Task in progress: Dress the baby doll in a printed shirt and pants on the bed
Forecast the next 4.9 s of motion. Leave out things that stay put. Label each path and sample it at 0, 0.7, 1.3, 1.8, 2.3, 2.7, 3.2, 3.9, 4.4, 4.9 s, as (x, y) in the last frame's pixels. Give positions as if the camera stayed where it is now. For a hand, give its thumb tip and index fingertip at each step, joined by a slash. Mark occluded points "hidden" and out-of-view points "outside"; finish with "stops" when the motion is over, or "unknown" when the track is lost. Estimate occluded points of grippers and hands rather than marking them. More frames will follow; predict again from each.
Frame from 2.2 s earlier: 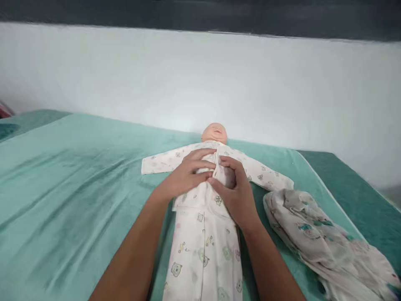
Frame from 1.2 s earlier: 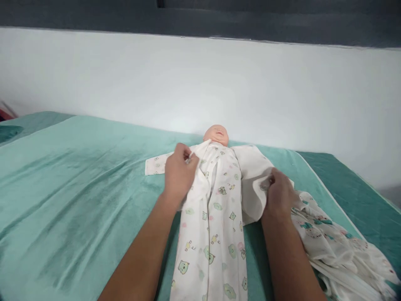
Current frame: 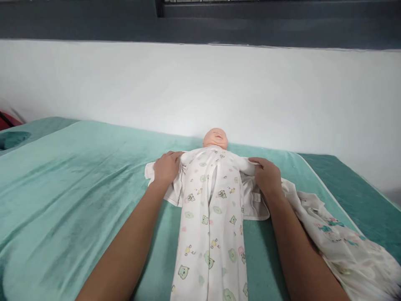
baby doll: (214, 173) (217, 174) (223, 175) (221, 175) (217, 174) (217, 174) (214, 168) (204, 162) (197, 161) (205, 167)
white baby shirt with green animal print: (249, 186) (185, 182) (188, 184) (186, 185) (181, 182) (253, 191) (255, 196) (250, 193) (246, 192) (249, 194)
left hand: (176, 158)/(184, 154) (175, 158)/(182, 154) (173, 160)/(180, 156) (179, 162)/(181, 154) (169, 164)/(170, 151) (208, 163)/(217, 157) (252, 170)/(253, 167) (234, 162)/(238, 159) (225, 157)/(231, 151) (225, 157)/(225, 155)
right hand: (260, 166)/(250, 160) (195, 159)/(189, 153) (194, 158)/(195, 157) (185, 161)/(186, 157) (241, 161)/(237, 155) (255, 169)/(250, 159) (257, 166)/(253, 161) (263, 171)/(257, 166) (266, 168)/(265, 161) (279, 170)/(286, 163)

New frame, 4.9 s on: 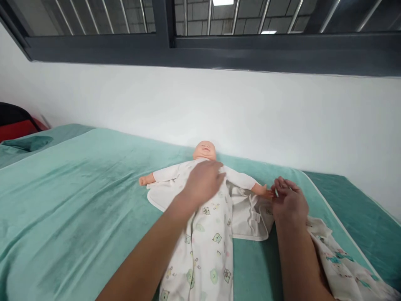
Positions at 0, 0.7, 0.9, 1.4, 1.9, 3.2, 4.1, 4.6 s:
white baby shirt with green animal print: (247, 211) (250, 219) stops
white baby pants with green animal print: (204, 242) (195, 246) (194, 254) (194, 273) (193, 283) (193, 274) outside outside
left hand: (223, 172)/(224, 170) (207, 174)/(205, 173) (209, 175)/(201, 180) (184, 188)/(175, 199) (180, 214)/(173, 210) (172, 205)/(176, 199) (165, 246)/(168, 236) (169, 268)/(159, 270)
right hand: (279, 188)/(287, 181) (213, 183)/(215, 170) (208, 185)/(215, 176) (218, 192)/(233, 202) (220, 219)/(226, 212) (223, 217)/(231, 226) (229, 252)/(231, 253) (211, 294)/(222, 292)

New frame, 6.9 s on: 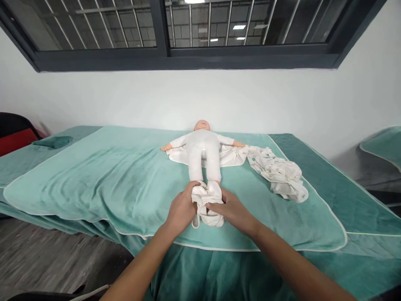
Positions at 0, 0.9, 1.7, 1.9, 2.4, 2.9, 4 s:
white baby pants with green animal print: (208, 203) (209, 189) (203, 198) (201, 196) (199, 189) (194, 179) (188, 173)
left hand: (199, 200)/(201, 184) (195, 183)/(193, 183) (183, 174)/(183, 175) (185, 184)/(179, 180) (184, 153)/(166, 153) (174, 128)/(166, 134) (184, 153)/(183, 142)

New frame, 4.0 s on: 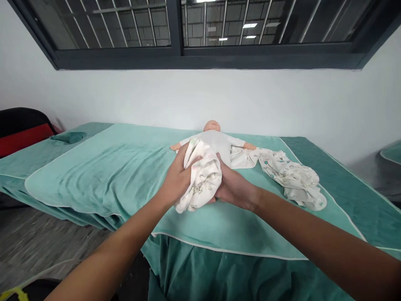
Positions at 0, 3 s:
baby doll: (213, 140) (166, 134)
white baby pants with green animal print: (202, 174) (182, 175)
left hand: (202, 154)/(200, 143) (155, 138)/(154, 141)

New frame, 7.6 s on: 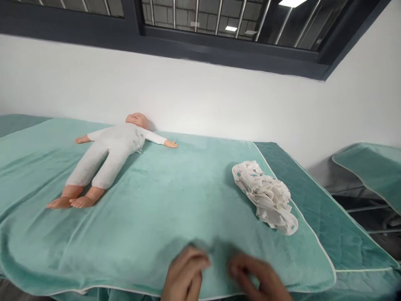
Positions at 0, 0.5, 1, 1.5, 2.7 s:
white baby shirt with teal print: (264, 194) (264, 185) (214, 164) (201, 171) (210, 170)
left hand: (203, 250)/(215, 251) (220, 175)/(217, 168) (205, 163)/(205, 160) (186, 160)/(201, 158) (195, 169)/(194, 157)
right hand: (235, 250)/(226, 252) (236, 174)/(236, 175) (228, 143)/(223, 144) unknown

